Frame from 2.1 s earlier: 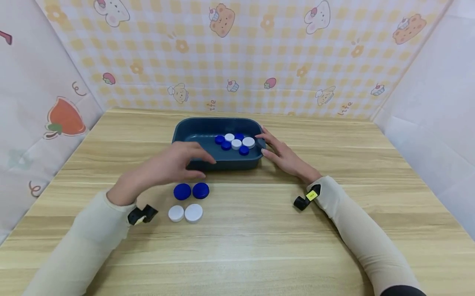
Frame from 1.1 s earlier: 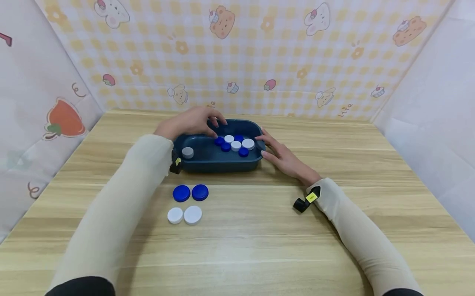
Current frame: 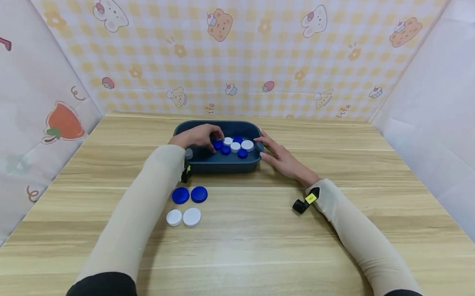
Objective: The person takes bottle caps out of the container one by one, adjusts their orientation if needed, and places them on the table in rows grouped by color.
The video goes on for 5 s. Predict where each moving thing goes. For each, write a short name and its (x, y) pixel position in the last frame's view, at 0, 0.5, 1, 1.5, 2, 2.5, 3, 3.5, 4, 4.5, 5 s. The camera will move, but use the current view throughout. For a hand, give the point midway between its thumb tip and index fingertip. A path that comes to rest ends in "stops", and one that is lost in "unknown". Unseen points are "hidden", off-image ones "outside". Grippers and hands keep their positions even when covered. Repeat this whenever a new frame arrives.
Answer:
small blue bottle cap: (218, 145) (218, 148) (217, 148) (211, 144) (211, 153) (219, 180) (219, 194) (215, 195) stops
left hand: (217, 145) (218, 149) (217, 149) (211, 145) (211, 155) (220, 187) (220, 200) (215, 203) (216, 203) (228, 177) (229, 144)

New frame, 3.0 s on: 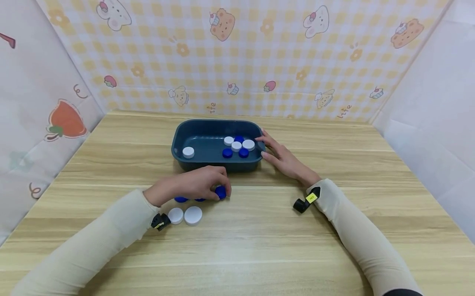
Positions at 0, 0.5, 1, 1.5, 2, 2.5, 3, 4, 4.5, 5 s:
left hand: (222, 199) (217, 202) (217, 201) (230, 176) (231, 143) (229, 144) (227, 151) (226, 156) (224, 154) (227, 151)

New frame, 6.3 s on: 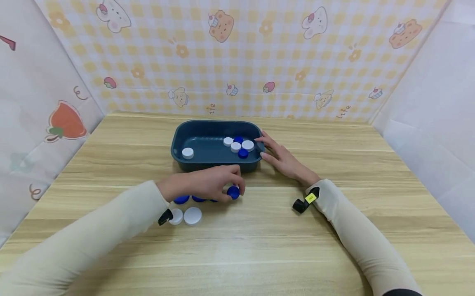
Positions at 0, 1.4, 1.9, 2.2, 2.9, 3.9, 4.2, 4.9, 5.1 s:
white bottle cap: (236, 147) (236, 147) (236, 147) (236, 147) (236, 148) (232, 149) (230, 141) (219, 154) (218, 165)
left hand: (235, 199) (236, 169) (234, 138) (235, 135) (234, 147) (232, 151) (231, 143) (222, 159) (221, 172)

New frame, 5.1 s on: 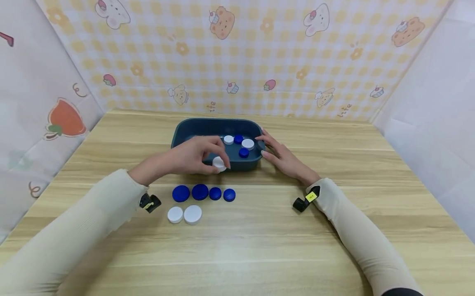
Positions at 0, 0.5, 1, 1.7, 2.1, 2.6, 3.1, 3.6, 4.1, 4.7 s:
white bottle cap: (219, 164) (213, 192) (212, 211) (210, 215) stops
left hand: (222, 171) (214, 200) (213, 220) (211, 226) (210, 224) (223, 173) (225, 125) (233, 116) (234, 129) (233, 136)

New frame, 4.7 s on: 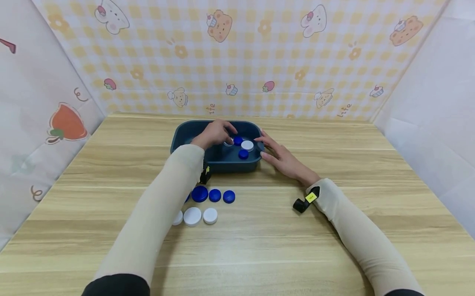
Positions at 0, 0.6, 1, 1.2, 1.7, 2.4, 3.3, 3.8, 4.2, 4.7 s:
white bottle cap: (229, 142) (229, 144) (229, 145) (230, 146) (231, 143) (235, 161) (232, 211) stops
left hand: (232, 137) (230, 144) (230, 146) (230, 147) (231, 145) (237, 164) (231, 220) stops

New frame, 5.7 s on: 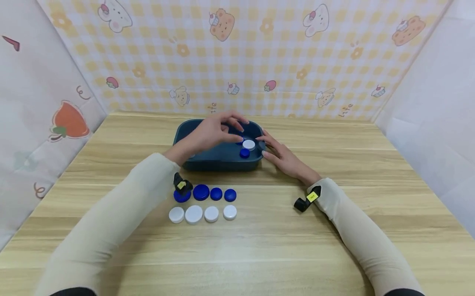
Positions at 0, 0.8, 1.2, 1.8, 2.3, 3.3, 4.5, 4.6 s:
small blue bottle cap: (245, 153) (245, 153) (245, 153) (245, 155) (244, 151) (248, 171) (243, 197) (243, 197)
left hand: (242, 129) (241, 148) (241, 152) (245, 155) (243, 150) (249, 173) (244, 194) (242, 188)

